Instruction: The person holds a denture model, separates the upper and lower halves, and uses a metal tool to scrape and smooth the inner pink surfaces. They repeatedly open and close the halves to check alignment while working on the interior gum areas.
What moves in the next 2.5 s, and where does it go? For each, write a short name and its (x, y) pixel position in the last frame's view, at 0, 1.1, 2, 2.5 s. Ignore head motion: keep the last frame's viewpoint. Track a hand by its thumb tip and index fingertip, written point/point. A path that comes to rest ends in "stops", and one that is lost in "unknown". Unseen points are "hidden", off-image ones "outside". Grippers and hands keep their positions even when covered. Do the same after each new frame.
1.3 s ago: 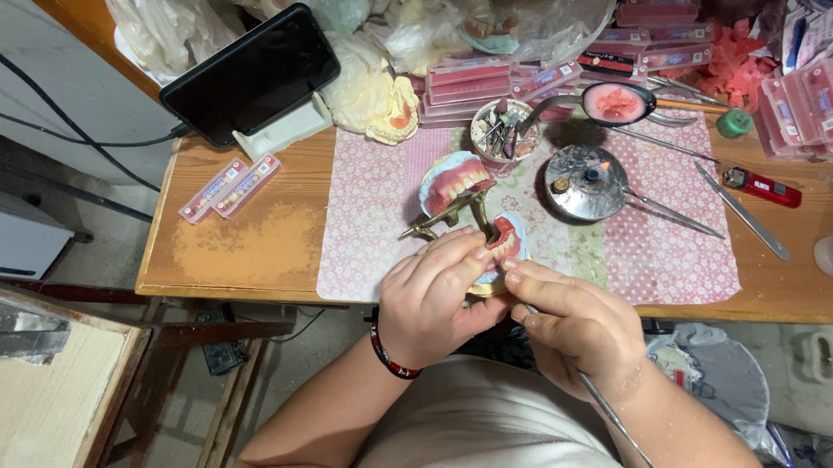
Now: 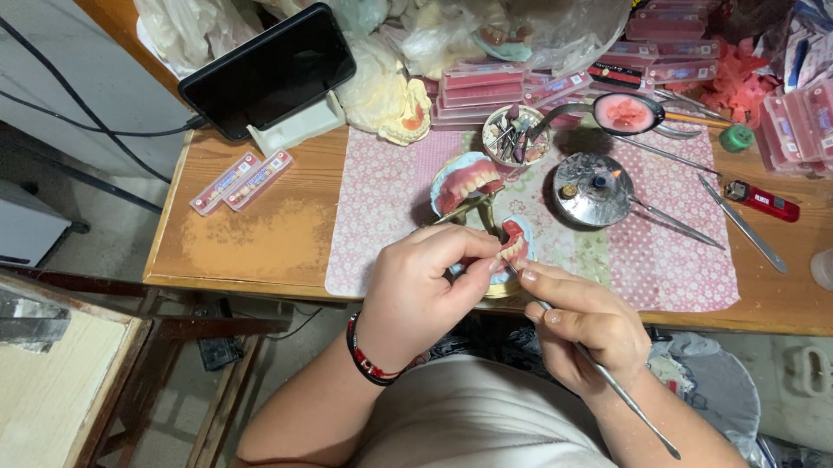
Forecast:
long metal wax carving tool: (592, 360) (585, 373) (596, 305) (583, 307)
left hand: (488, 258)/(496, 256) (485, 259)/(472, 269) (479, 258)/(485, 260) (480, 257)/(476, 263)
right hand: (535, 313)/(553, 323) (530, 317)/(536, 323) (559, 280)/(572, 274) (545, 284)/(554, 278)

